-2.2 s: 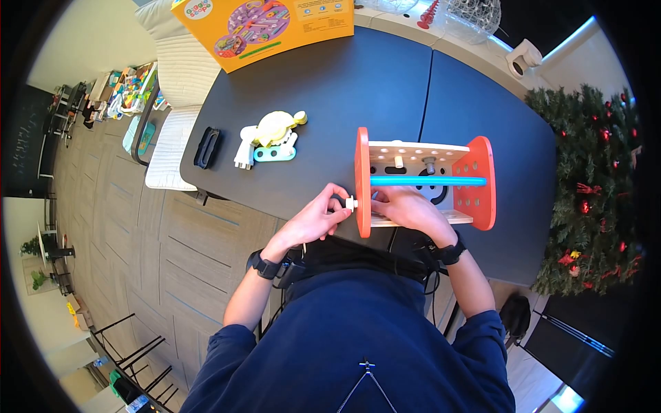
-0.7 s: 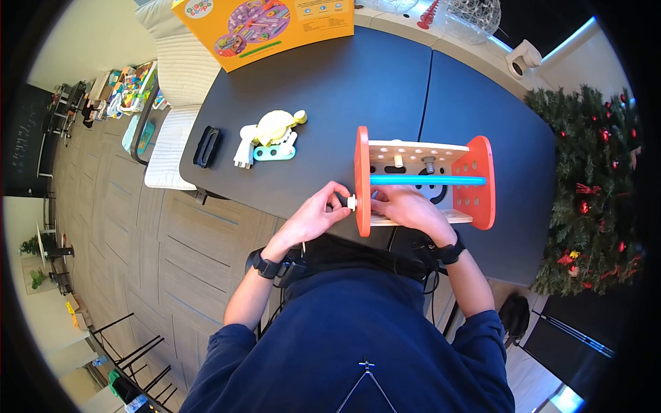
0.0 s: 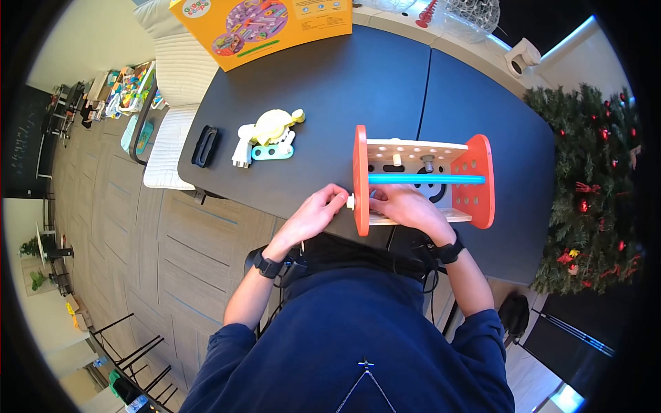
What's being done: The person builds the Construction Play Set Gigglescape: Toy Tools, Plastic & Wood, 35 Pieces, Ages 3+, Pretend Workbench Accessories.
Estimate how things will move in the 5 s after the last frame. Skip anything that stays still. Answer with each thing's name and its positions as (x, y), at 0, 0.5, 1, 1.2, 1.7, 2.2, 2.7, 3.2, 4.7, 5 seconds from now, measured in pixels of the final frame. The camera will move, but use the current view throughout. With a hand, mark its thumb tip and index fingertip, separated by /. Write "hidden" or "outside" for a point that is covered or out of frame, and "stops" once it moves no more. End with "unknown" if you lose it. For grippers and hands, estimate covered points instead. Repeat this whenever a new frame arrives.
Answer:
wooden toy toolbox with red ends: (423, 181) (423, 180) (424, 180) (424, 181) (424, 181) (426, 183) (425, 181) (447, 140) (414, 155) (414, 155)
white toy bolt: (351, 201) (351, 202) (351, 202) (352, 201) (352, 202) (354, 202) (345, 116) stops
white toy bolt: (287, 139) (287, 139) (287, 139) (287, 139) (287, 139) (287, 139) (287, 139) (287, 139) (359, 135) (458, 164)
left hand: (346, 194)/(345, 201) (348, 199)/(344, 203) (350, 200)/(345, 209) (351, 201)/(346, 210) (349, 205)/(347, 200) (347, 199)/(349, 190) (349, 168)/(362, 164) (354, 155)/(358, 146) (347, 135)/(347, 145) (479, 163)/(442, 163)
right hand: (367, 203)/(369, 195) (367, 203)/(369, 196) (367, 202)/(369, 195) (367, 202)/(369, 196) (367, 200)/(368, 197) (423, 218)/(419, 210) (490, 161)/(467, 167) (521, 176)/(504, 166) (515, 194)/(508, 180) (497, 191)/(491, 179)

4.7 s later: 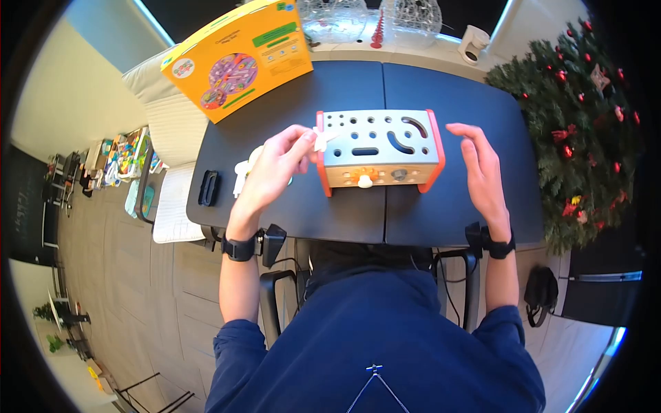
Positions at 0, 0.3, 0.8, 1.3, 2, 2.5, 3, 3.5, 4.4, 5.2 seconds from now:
white toy bolt: (325, 138) (413, 140) (431, 148) stops
left hand: (313, 135)/(317, 146) (423, 128)/(398, 142) (446, 140)/(422, 140) (423, 144)/(425, 128) (428, 155)/(429, 108) (427, 157)/(427, 109) (430, 154)/(421, 144) (428, 154)/(419, 144) (430, 153)/(424, 136) (430, 155)/(423, 131)
right hand: (462, 140)/(454, 133) (440, 140)/(433, 133) (442, 146)/(438, 134) (436, 143)/(439, 134) (426, 144)/(429, 137) (428, 150)/(429, 140) (430, 146)/(429, 141) (429, 143)/(429, 137) (436, 145)/(443, 139) (424, 145)/(428, 137)

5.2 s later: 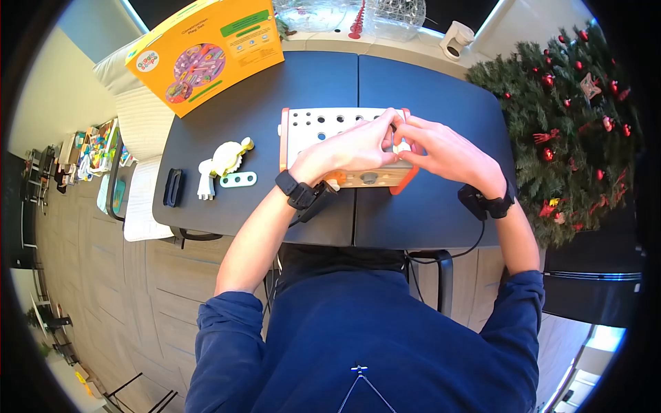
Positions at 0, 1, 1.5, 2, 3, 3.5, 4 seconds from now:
left hand: (404, 160)/(398, 132) (396, 161)/(407, 116) (401, 160)/(408, 113) (399, 161)/(407, 128) (399, 162)/(410, 125) (386, 155)/(411, 118) (399, 168)/(409, 135)
right hand: (397, 150)/(402, 141) (405, 141)/(406, 135) (400, 149)/(411, 146) (396, 149)/(402, 145) (405, 150)/(415, 147) (395, 151)/(406, 147) (405, 159)/(409, 158)

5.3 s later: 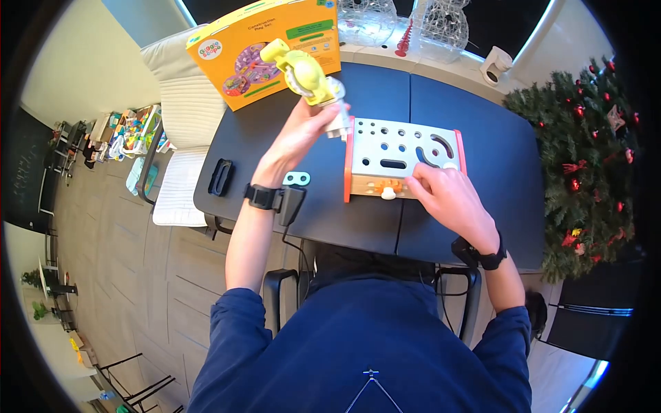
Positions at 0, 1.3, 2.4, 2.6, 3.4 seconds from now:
yellow toy circular saw: (308, 80) (369, 128) stops
teal three-hole strip: (294, 179) hidden (364, 162) stops
left hand: (338, 105)/(338, 93) (375, 135)/(367, 97) (354, 170)/(357, 148) (360, 175)/(363, 150) (355, 172)/(357, 135)
right hand: (411, 180)/(422, 186) (403, 126)/(377, 97) (421, 108)/(410, 101) (402, 100)/(389, 91) (372, 105)/(364, 99)

